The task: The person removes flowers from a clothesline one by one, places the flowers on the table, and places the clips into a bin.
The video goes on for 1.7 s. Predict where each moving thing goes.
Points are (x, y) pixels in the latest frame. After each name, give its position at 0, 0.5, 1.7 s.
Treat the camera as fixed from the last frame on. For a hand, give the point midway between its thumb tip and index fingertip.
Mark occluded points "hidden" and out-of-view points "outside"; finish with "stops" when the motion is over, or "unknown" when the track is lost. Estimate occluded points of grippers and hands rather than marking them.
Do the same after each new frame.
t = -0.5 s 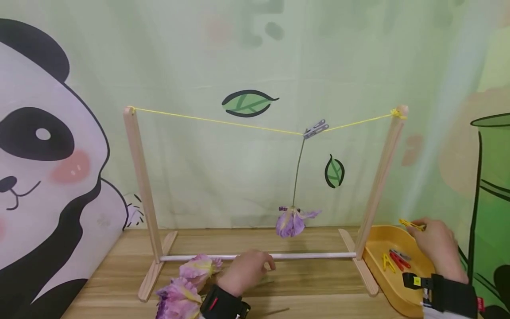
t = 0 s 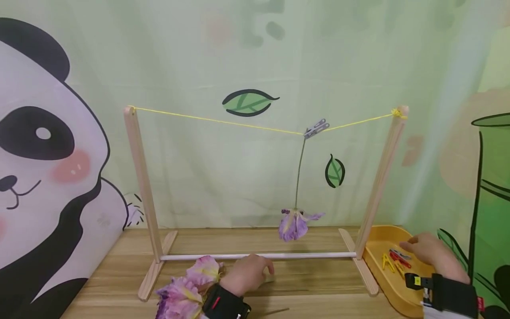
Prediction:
left hand: (265, 265) (268, 261) (273, 220)

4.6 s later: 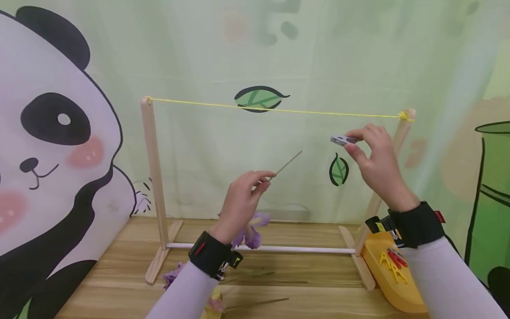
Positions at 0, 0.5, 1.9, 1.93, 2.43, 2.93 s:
gray clothespin: hidden (367, 168) (405, 214) (404, 216) (396, 237) (379, 249)
purple artificial flower: hidden (197, 245) (185, 265) (184, 265) (193, 261) (197, 258)

